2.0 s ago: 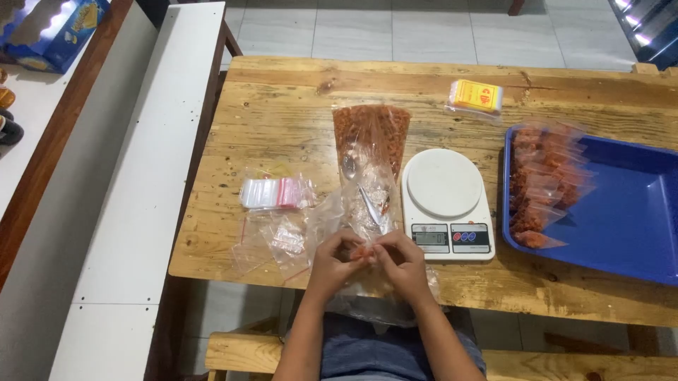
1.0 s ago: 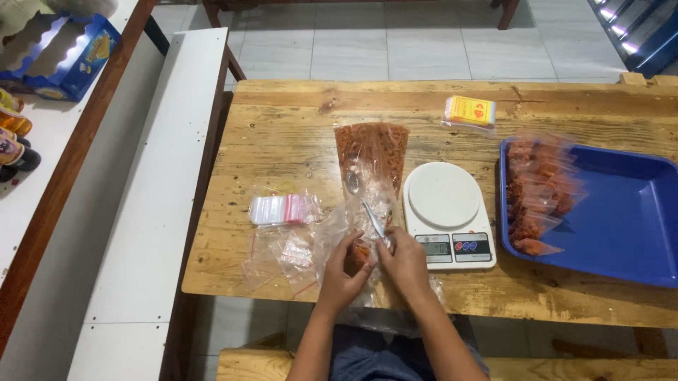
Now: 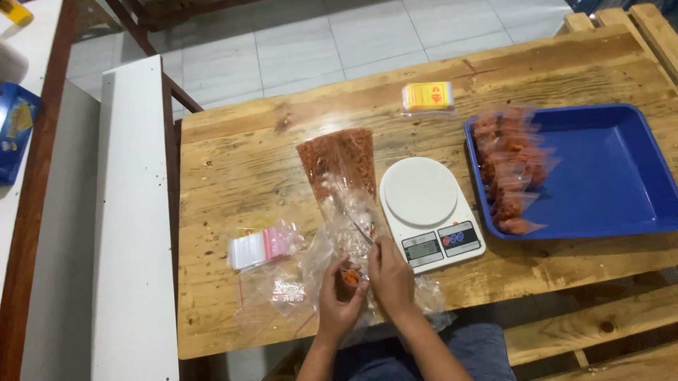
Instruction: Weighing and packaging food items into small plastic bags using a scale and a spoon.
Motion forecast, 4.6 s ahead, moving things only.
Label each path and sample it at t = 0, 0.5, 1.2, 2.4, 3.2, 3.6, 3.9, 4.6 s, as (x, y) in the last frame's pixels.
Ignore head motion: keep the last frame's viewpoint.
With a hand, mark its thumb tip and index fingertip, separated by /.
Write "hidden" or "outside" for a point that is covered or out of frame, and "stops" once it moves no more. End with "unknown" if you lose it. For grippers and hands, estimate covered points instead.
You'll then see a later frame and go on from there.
metal spoon: (351, 220) (347, 231) (353, 243) (363, 240) (378, 239) (377, 238) (374, 240) (418, 279)
right hand: (375, 249)/(370, 249) (364, 262)/(366, 258) (378, 261)/(378, 256) (368, 265)/(361, 254) (376, 259)/(370, 246) (377, 254)/(370, 244) (381, 256)/(373, 251) (453, 292)/(449, 294)

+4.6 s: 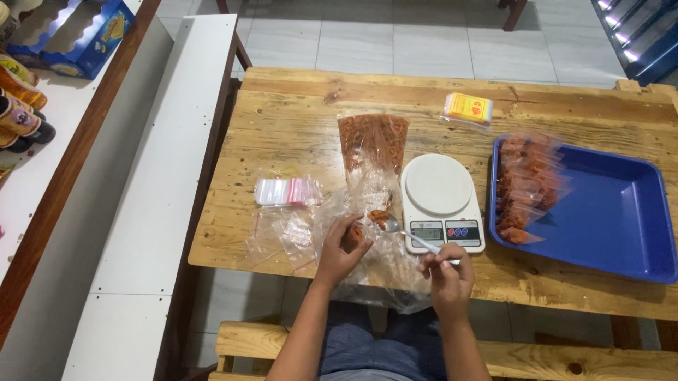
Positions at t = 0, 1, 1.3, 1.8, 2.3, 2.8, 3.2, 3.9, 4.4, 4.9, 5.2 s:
metal spoon: (415, 238) (393, 213) (383, 188) (391, 206) (414, 235) (392, 244) (395, 220) (373, 216) stops
small zip bag of orange snacks: (354, 234) (358, 237) (357, 239) (355, 237) (354, 235) (356, 234) (355, 236) (362, 235) (383, 238) (442, 191) (441, 191)
left hand: (370, 239)/(364, 216) (377, 247)/(365, 218) (373, 247)/(365, 218) (374, 248)/(363, 216) (372, 243)/(363, 216) (373, 244)/(364, 217) (376, 250)/(363, 217) (382, 256)/(365, 211) (378, 257)/(368, 225) (372, 241)/(371, 229) (374, 240)/(372, 228)
right hand: (442, 263)/(438, 263) (401, 232)/(394, 226) (381, 206)/(376, 194) (398, 222)/(393, 216) (439, 254)/(432, 256) (421, 270)/(412, 271) (416, 242)/(407, 238) (374, 238)/(375, 236) (397, 241)/(396, 238) (431, 214)/(437, 204) (369, 260)/(370, 256)

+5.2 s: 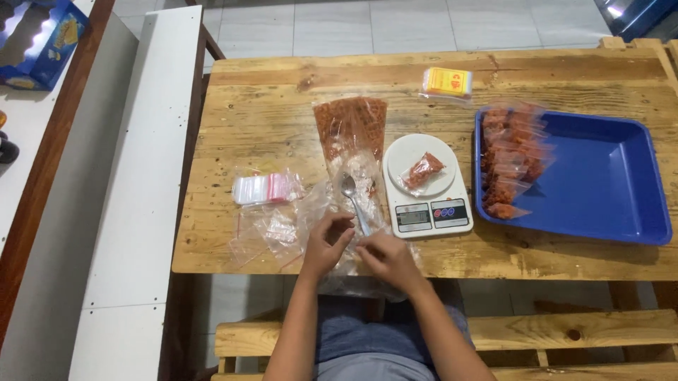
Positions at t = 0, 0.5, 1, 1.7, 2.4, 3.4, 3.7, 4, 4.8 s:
small zip bag of orange snacks: (423, 171) (423, 171) (414, 179) (371, 214) (357, 194) (371, 211) (356, 227) (354, 233) (428, 173)
left hand: (357, 230)/(354, 217) (356, 229)/(355, 220) (356, 230)/(356, 221) (356, 230)/(355, 222) (353, 230)/(353, 221) (356, 231)/(349, 213) (353, 225)/(349, 215) (346, 222)/(346, 219) (344, 220)/(349, 225)
right hand: (355, 250)/(356, 246) (356, 250)/(354, 248) (426, 199)/(404, 168) (363, 229)/(363, 209) (352, 198)/(363, 192) (356, 220)/(362, 206) (353, 238)/(357, 213) (358, 228)/(358, 227) (436, 181)/(438, 182)

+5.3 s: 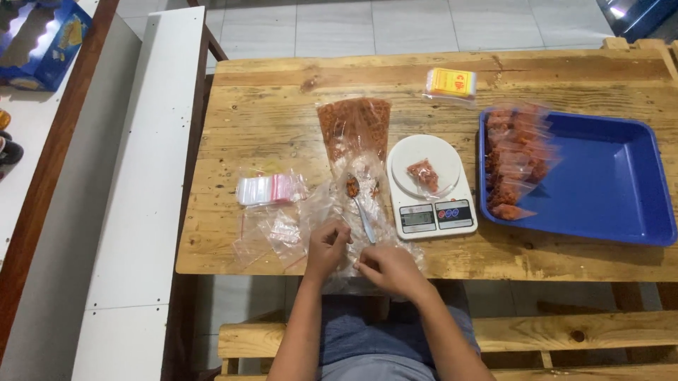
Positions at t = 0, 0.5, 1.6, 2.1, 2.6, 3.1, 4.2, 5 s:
small zip bag of orange snacks: (425, 177) (425, 177) (429, 239) (535, 227) (598, 194) (570, 178) hidden hidden
left hand: (351, 227)/(350, 243) (351, 225)/(351, 242) (427, 256)/(430, 230) (526, 242)/(526, 231) (582, 211)/(586, 198) (548, 176)/(534, 192) (483, 303)/(494, 254) (323, 251)/(318, 227)
right hand: (358, 266)/(362, 265) (375, 254)/(374, 248) (437, 246)/(428, 218) (529, 245)/(537, 203) (589, 201)/(600, 181) (561, 190)/(582, 170) (455, 234)/(439, 206) (360, 248)/(353, 224)

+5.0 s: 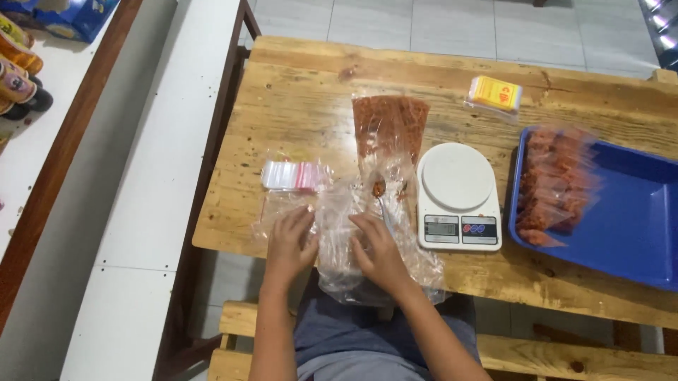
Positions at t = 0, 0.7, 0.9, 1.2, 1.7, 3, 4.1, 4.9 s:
small clear zip bag: hidden (295, 220) (297, 210) (348, 205) (389, 231) stops
left hand: (316, 239)/(315, 215) (305, 202)/(301, 194) (308, 190)/(305, 175) (359, 209)/(356, 206) (397, 237)/(390, 231) (392, 228)/(380, 226) (392, 229)/(373, 229) (396, 231)/(387, 223)
right hand: (352, 242)/(348, 217) (360, 238)/(357, 221) (362, 233)/(360, 219) (378, 228)/(378, 215) (391, 233)/(395, 221) (390, 235)/(391, 229) stops

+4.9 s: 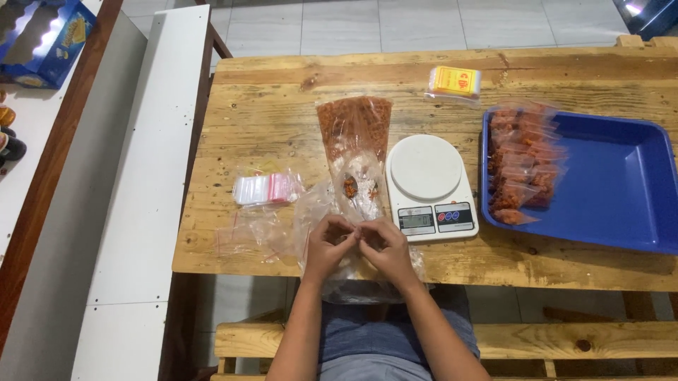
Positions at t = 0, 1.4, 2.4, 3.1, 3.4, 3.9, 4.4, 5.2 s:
metal spoon: (356, 205) (356, 205) (358, 208) (368, 204) (378, 195) (390, 205) (400, 215) (394, 214)
small clear zip bag: (357, 235) (358, 241) (342, 234) stops
left hand: (362, 232)/(352, 225) (378, 260)/(372, 226) (367, 244)/(346, 222) stops
right hand: (357, 241)/(355, 226) (365, 254)/(373, 252) (358, 237)/(369, 227) (375, 220)/(376, 209) (394, 204)/(392, 192) (423, 203)/(417, 195) (431, 211)/(424, 204) (426, 211)/(419, 204)

